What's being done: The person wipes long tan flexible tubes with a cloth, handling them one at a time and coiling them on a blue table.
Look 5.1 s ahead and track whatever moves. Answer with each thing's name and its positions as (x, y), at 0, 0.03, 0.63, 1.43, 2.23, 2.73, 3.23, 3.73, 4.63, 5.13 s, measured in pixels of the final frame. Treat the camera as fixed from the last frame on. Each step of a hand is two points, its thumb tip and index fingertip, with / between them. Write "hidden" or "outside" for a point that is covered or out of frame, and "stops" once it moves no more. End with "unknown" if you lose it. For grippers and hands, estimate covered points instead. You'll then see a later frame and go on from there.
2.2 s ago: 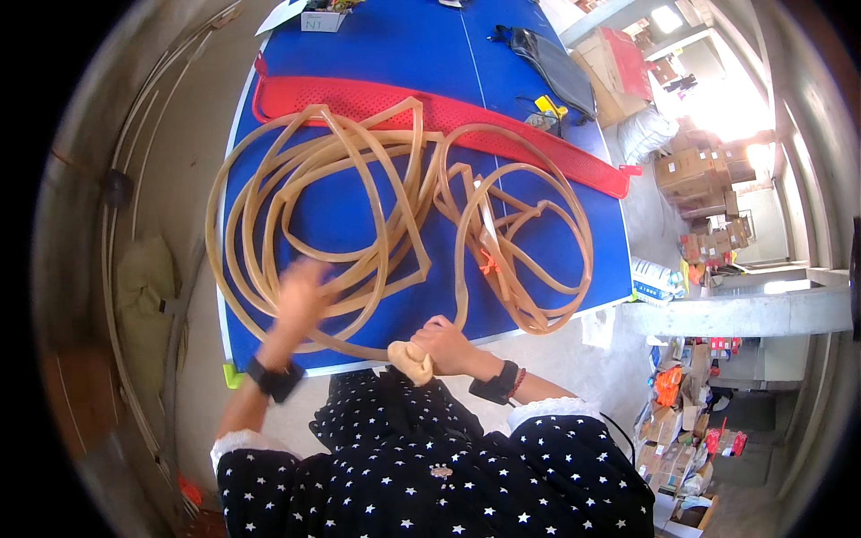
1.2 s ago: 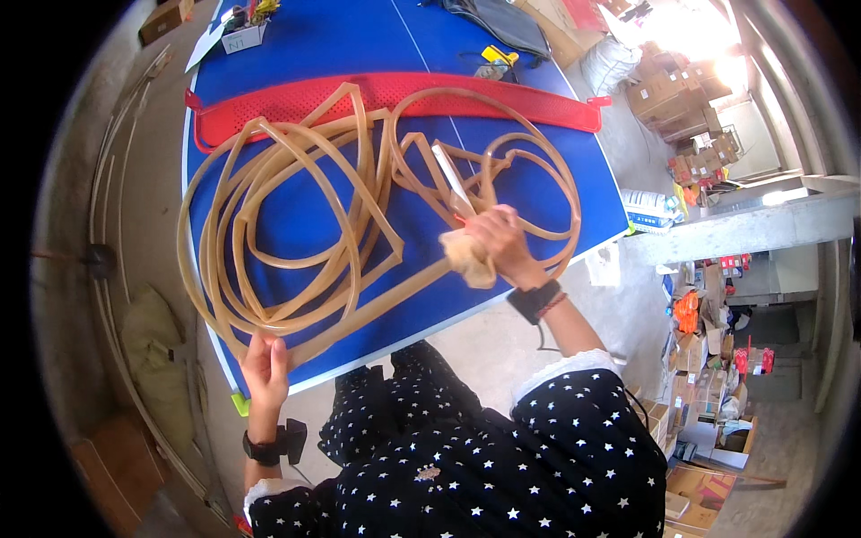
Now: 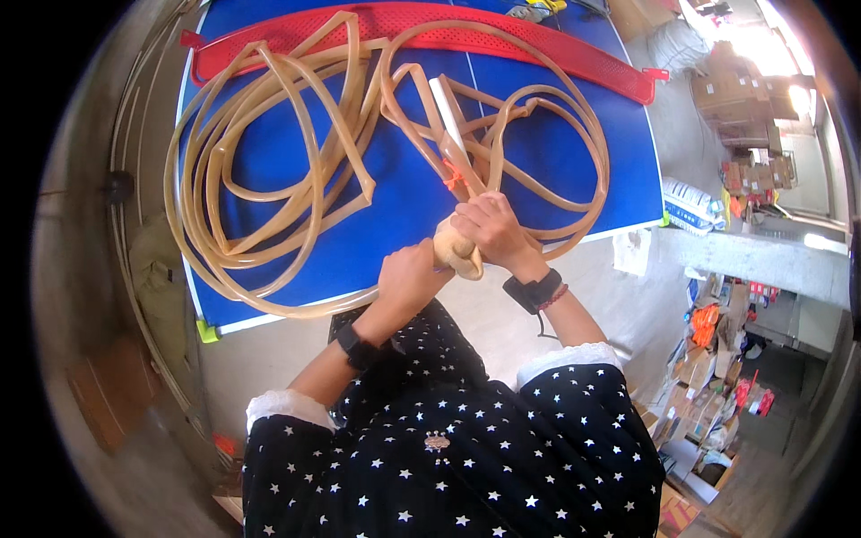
long tan flexible tube: (370, 175) (371, 175) (418, 168) (417, 169) (438, 143) (460, 144) (448, 140) (412, 129) (338, 162) (295, 165)
pale yellow cloth: (457, 247) (460, 246) (567, 142) (679, 153) (654, 182) (671, 211) (585, 173) (710, 172) (343, 279) (332, 246)
left hand: (452, 270)/(431, 260) (453, 269)/(432, 260) (403, 333)/(378, 341) (416, 169)/(398, 173) (610, 116)/(596, 107) outside/(468, 12) outside outside (211, 210)/(251, 205) (124, 175)/(145, 182)
right hand: (460, 227)/(459, 220) (461, 226)/(460, 219) (566, 129)/(572, 116) (680, 149)/(695, 141) (650, 171)/(673, 159) (660, 201)/(660, 188) (585, 169)/(600, 159) (704, 164)/(704, 155) (359, 258)/(356, 248) (334, 238)/(339, 219)

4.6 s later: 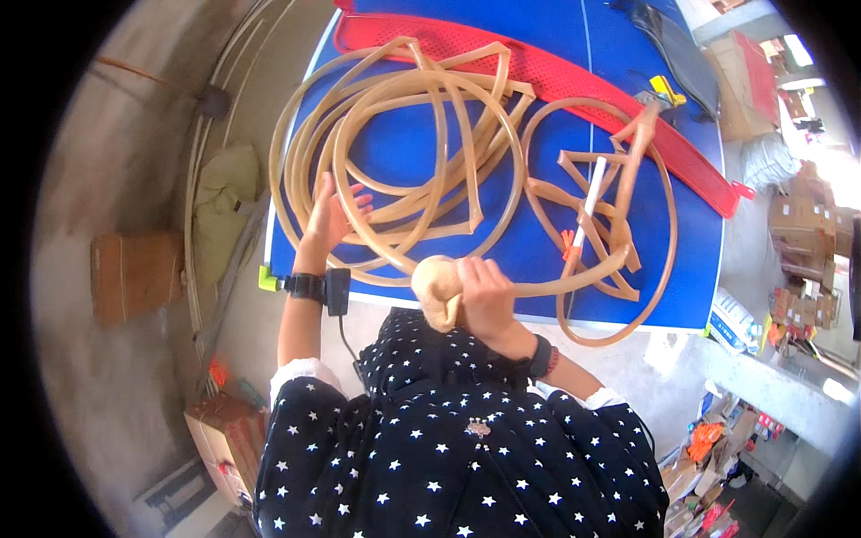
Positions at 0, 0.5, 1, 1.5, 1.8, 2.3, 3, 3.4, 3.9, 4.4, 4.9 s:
long tan flexible tube: (471, 188) (446, 181) (449, 194) (470, 188) (486, 191) (490, 191) (489, 187) (491, 194) (548, 206) (577, 217) (591, 234)
pale yellow cloth: (437, 291) (436, 258) (528, 263) (506, 281) (542, 287) (597, 236) (641, 252) (565, 285) (543, 286) (556, 304) (661, 325)
left hand: (325, 173)/(362, 185) (278, 107)/(293, 123) (285, 161)/(281, 170) (482, 295)/(488, 253) (523, 287)/(524, 261) (557, 313)/(554, 298) (518, 276)/(508, 252) (456, 306)/(451, 283) (598, 239)/(599, 217) (605, 245)/(594, 236) (589, 207)/(581, 202)
right hand: (458, 278)/(460, 269) (439, 251)/(452, 237) (538, 250)/(538, 246) (521, 266)/(522, 259) (549, 269)/(560, 257) (584, 229)/(607, 213) (639, 242)/(656, 229) (567, 277)/(577, 269) (546, 282)/(551, 274) (562, 296)/(570, 288) (657, 319)/(671, 314)

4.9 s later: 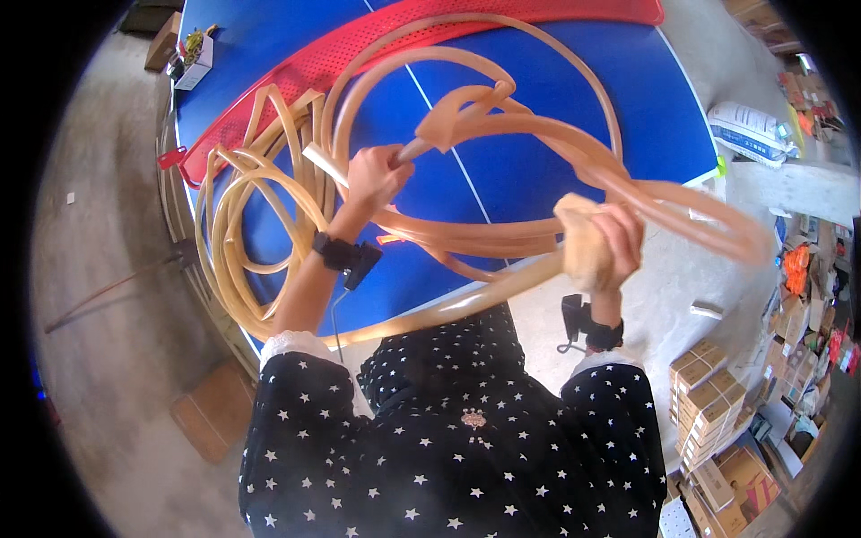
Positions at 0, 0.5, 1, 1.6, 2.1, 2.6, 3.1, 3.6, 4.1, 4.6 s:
long tan flexible tube: (410, 202) (455, 190) (418, 196) (396, 209) (435, 196) (437, 225) (407, 251) (382, 232) (371, 247) (368, 251)
pale yellow cloth: (584, 242) (692, 302) (638, 174) (733, 152) hidden (741, 475) (656, 386) (566, 241) (564, 237) (538, 173)
left hand: (412, 163)/(408, 161) (453, 108)/(444, 113) (516, 242)/(510, 206) (490, 209)/(503, 193) (439, 137)/(443, 122) (523, 231)/(530, 221) (518, 270)/(526, 256) (459, 223)/(449, 211) (573, 329)/(545, 319) (559, 424)/(539, 415)
right hand: (571, 237)/(593, 216) (689, 288)/(714, 274) (645, 159)/(640, 151) (744, 118)/(735, 94) unknown

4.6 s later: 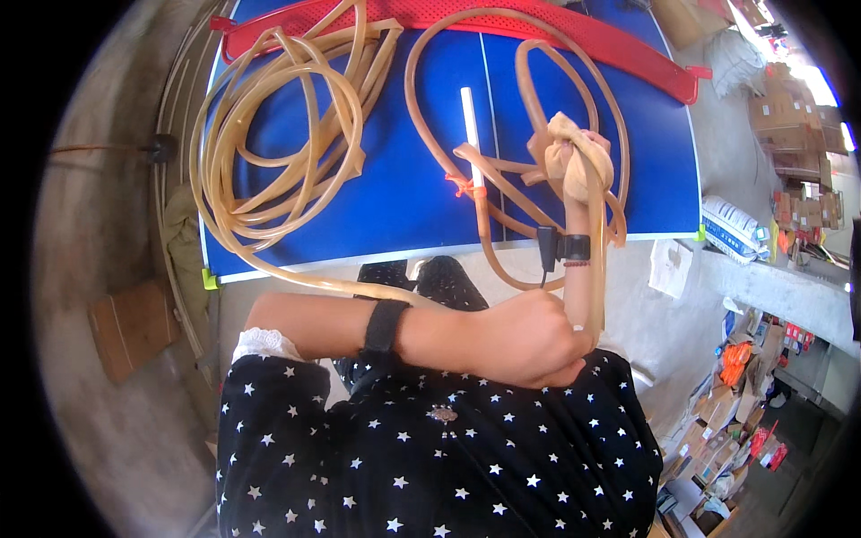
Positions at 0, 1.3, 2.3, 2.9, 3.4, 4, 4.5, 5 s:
long tan flexible tube: (417, 148) (438, 126) (432, 132) (429, 152) (438, 151) stops
pale yellow cloth: (576, 157) (647, 102) (568, 143) (573, 132) (571, 210) (555, 205) (521, 205) (536, 230)
left hand: (575, 366)/(557, 353) (521, 36)/outside outside (458, 12)/(432, 7) (458, 61)/(446, 55) (486, 93)/(475, 89) (601, 103)/(593, 89) outside
right hand: (561, 134)/(580, 131) (620, 77)/(630, 64) (534, 141)/(544, 134) (568, 128)/(586, 122) (558, 205)/(573, 197) (542, 206)/(552, 204) (522, 198)/(517, 187) (544, 241)/(525, 219)

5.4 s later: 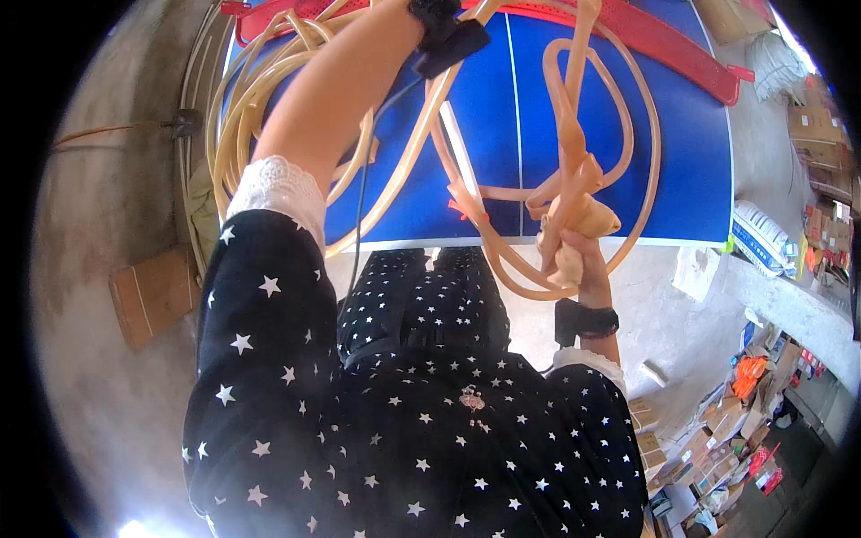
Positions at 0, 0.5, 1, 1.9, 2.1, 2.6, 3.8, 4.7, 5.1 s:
long tan flexible tube: (444, 134) (385, 117) (329, 97) (343, 133) (343, 136) (353, 135) (339, 157) (310, 144) (296, 151)
pale yellow cloth: (579, 229) (495, 165) (649, 91) (368, 239) (388, 239) (392, 240) (422, 228) (334, 181) (342, 92)
left hand: outside outside outside (251, 164)/(249, 156) (252, 163)/(255, 157) (280, 137)/(283, 136) (335, 214)/(332, 201) (344, 261)/(341, 234) (336, 267)/(336, 252)
right hand: (567, 232)/(555, 213) (455, 151)/(475, 133) (597, 68)/(633, 49) (379, 244)/(377, 221) (395, 252)/(395, 227) (391, 258)/(398, 230) (407, 211)/(424, 203) (311, 190)/(322, 188) (329, 79)/(337, 71)

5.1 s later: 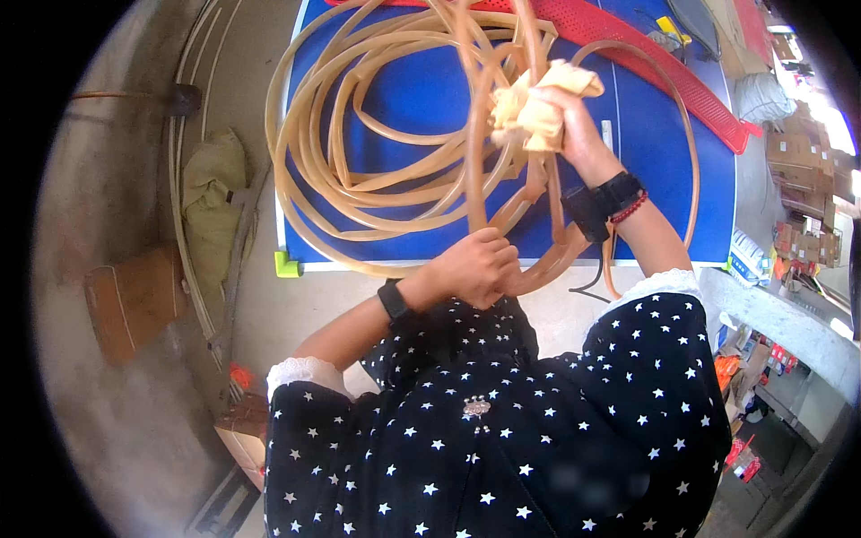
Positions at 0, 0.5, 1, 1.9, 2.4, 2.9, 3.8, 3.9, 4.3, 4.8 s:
long tan flexible tube: (471, 148) (514, 154) (513, 150) (507, 163) (496, 155) (485, 169) (499, 161) (502, 164) (521, 165) (507, 160)
pale yellow cloth: (541, 104) (784, 54) (774, 227) (713, 199) (551, 253) (498, 251) (587, 221) (597, 230) (577, 259) (609, 201)
left hand: (500, 287)/(509, 272) (514, 267)/(522, 260) (541, 226)/(556, 212) (556, 129)/(563, 101) (480, 53)/(465, 42) (471, 227)/(481, 217) (515, 246)/(520, 242) (516, 244)/(520, 239) (573, 214)/(560, 199) (577, 199)/(563, 190)

